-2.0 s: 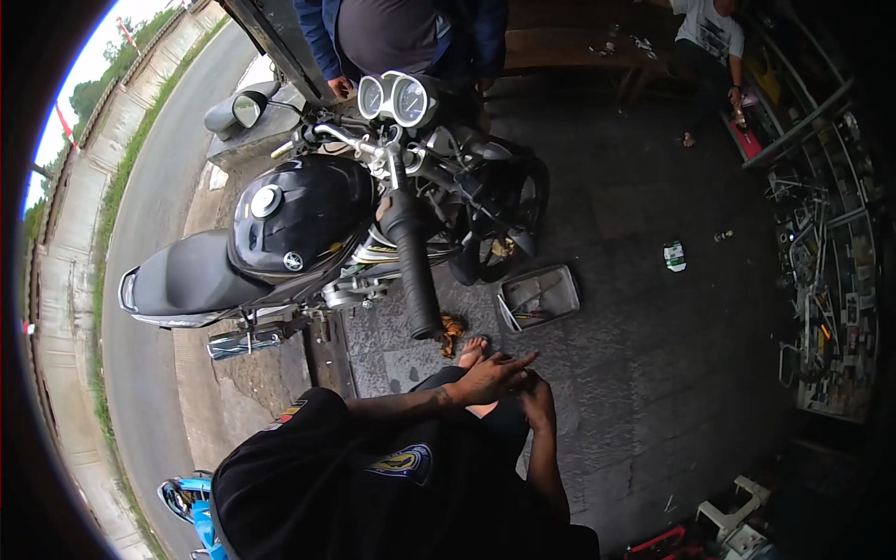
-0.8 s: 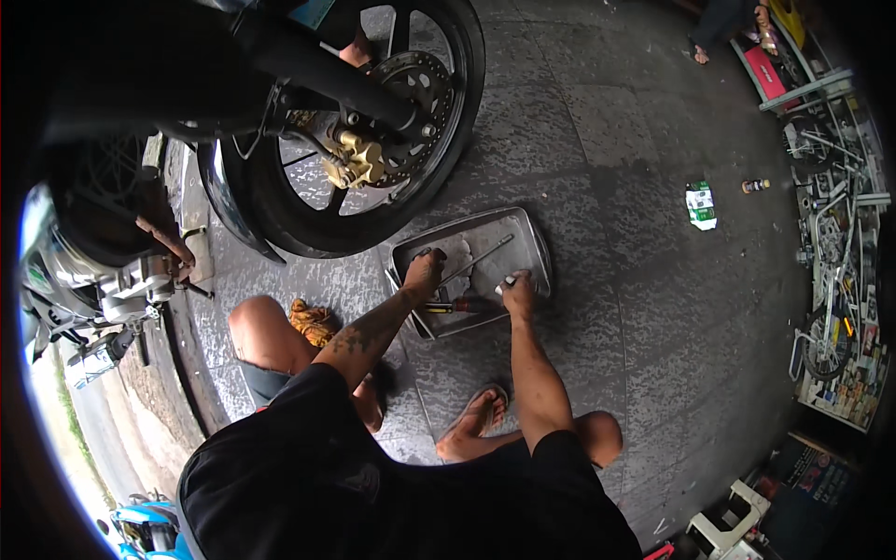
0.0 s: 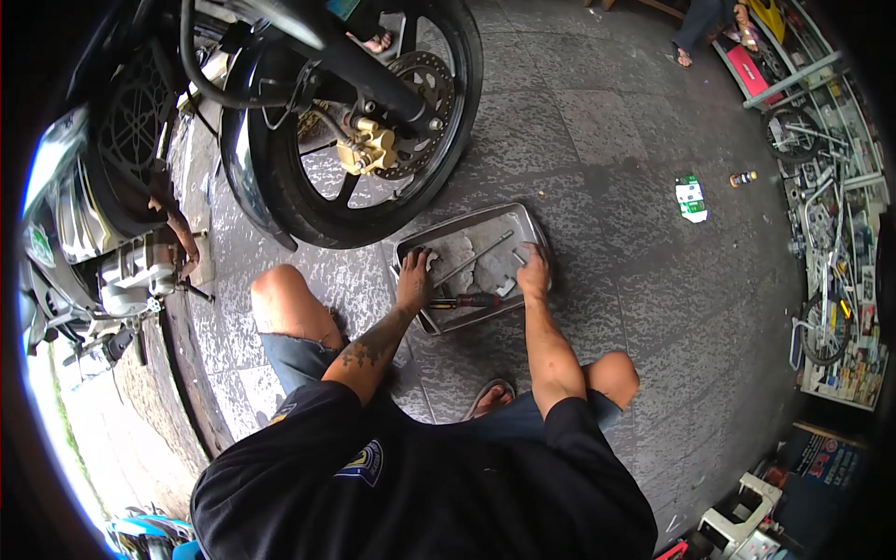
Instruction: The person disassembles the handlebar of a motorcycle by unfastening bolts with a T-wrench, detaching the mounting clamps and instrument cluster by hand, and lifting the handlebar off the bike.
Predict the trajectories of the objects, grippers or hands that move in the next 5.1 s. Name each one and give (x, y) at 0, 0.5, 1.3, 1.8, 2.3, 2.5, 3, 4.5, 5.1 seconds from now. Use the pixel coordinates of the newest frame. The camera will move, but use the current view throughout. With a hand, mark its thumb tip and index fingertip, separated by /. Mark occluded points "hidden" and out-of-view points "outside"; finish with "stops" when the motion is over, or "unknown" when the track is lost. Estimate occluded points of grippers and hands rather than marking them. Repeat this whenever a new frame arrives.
small silver handlebar clamp: (519, 256) (509, 299) hidden hidden hidden hidden hidden hidden hidden
left hand: (427, 276)/(431, 252) (374, 375)/(370, 365) (124, 480)/(118, 463) unknown
right hand: (527, 267)/(526, 246) (471, 381)/(475, 379) (811, 334)/(754, 372) unknown

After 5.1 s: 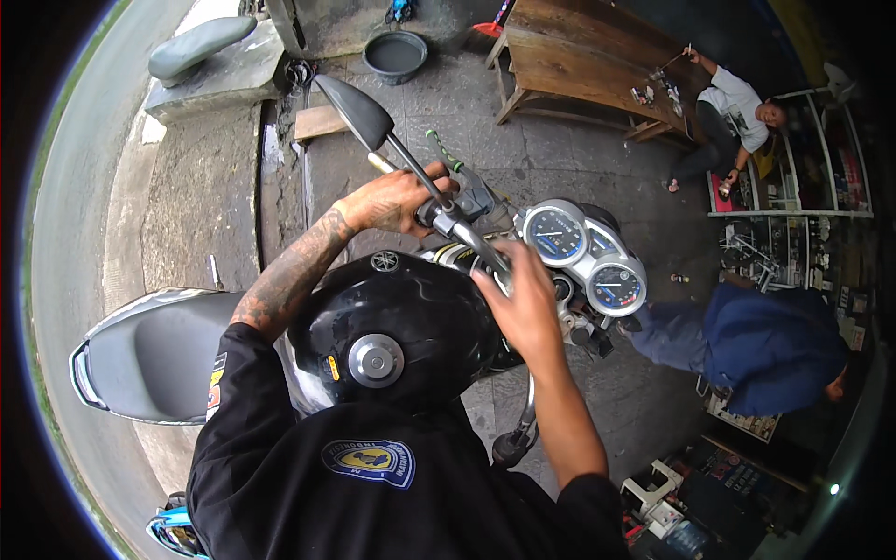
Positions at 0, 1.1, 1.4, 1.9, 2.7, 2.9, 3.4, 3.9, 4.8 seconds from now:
chrome motorcycle handlebar: (512, 287) (507, 304) (498, 298) (527, 304) (538, 310) (539, 311) (540, 310) (545, 317) (523, 306)
side mirror with green clutch lever: (402, 151) (385, 178) (360, 176) (394, 185) (396, 198) (396, 202) (398, 210) (397, 220) (378, 205)
black handlebar switch housing: (430, 211) (428, 211) (402, 198) (436, 184) (444, 182) (447, 180) (450, 177) (450, 178) (379, 197)
left hand: (427, 230)/(459, 188) (429, 167)/(438, 181) (423, 154)/(433, 170) (430, 146)/(436, 164) (444, 146)/(449, 164) (446, 147)/(452, 167) (453, 148)/(458, 167) (455, 151)/(465, 176) (421, 180)/(427, 186)
right hand: (486, 277)/(506, 255) (446, 238)/(464, 232) (449, 238)/(470, 234) (461, 242)/(482, 237) (476, 252)/(496, 249) (477, 253)/(497, 251) (482, 259)/(501, 255) (487, 267)/(506, 263) (459, 248)/(479, 245)

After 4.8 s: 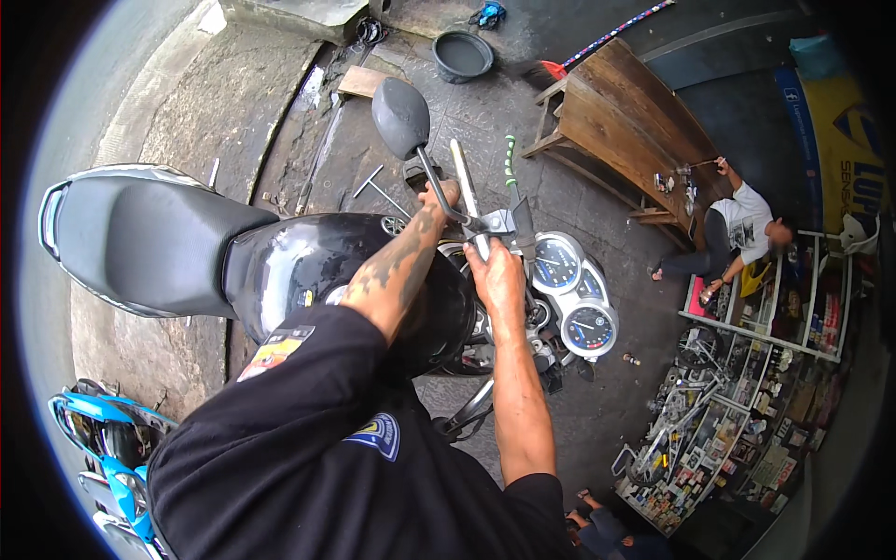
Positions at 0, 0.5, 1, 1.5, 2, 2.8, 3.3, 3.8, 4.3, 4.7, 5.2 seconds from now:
chrome motorcycle handlebar: (501, 322) (501, 318) (495, 309) (501, 325) (507, 327) (508, 329) (503, 325) (500, 321) (499, 332) (499, 325) (468, 295)
side mirror with green clutch lever: (430, 174) (444, 168) (456, 145) (469, 141) (476, 138) (479, 137) (488, 127) (469, 128) (482, 128) (474, 122) (460, 105)
black handlebar switch housing: (419, 172) (467, 226) (467, 226) (467, 226) (467, 226) hidden hidden hidden hidden hidden hidden
left hand: (454, 177)/(456, 186) (510, 211)/(507, 230) (500, 177)/(497, 200) (504, 176)/(499, 195) (505, 177)/(484, 175) (506, 180)/(486, 181) (506, 174)/(485, 179) (506, 177)/(488, 183) (517, 180)/(495, 185) (514, 176)/(506, 177) (498, 159)/(480, 167)
right hand: (473, 246)/(489, 252) (484, 254)/(496, 251) (481, 280)/(495, 284) (490, 307)/(504, 310) (494, 310)/(509, 309) (496, 316)/(512, 312) (494, 311)/(510, 307) (494, 313)/(504, 310) (484, 321)/(499, 315) (489, 314)/(508, 308) (474, 459)/(490, 459)

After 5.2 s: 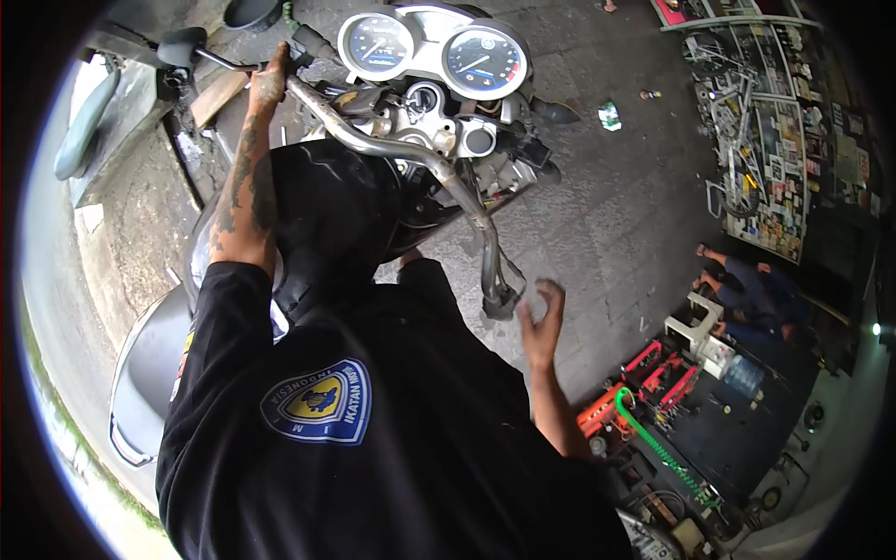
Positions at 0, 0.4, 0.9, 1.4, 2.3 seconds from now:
chrome motorcycle handlebar: (399, 151) (384, 134) (374, 170) (405, 185) (384, 162)
side mirror with green clutch lever: (221, 60) (208, 62) (202, 101) (275, 172) (215, 90)
left hand: (290, 45)/(295, 64) (276, 51)/(270, 62) (272, 61)/(280, 82) (330, 125)/(275, 99) (256, 85)/(285, 72)
right hand: (528, 294)/(545, 281) (460, 199)/(490, 167) (422, 213)/(439, 192) (440, 226)/(458, 211) (378, 173)/(412, 171)

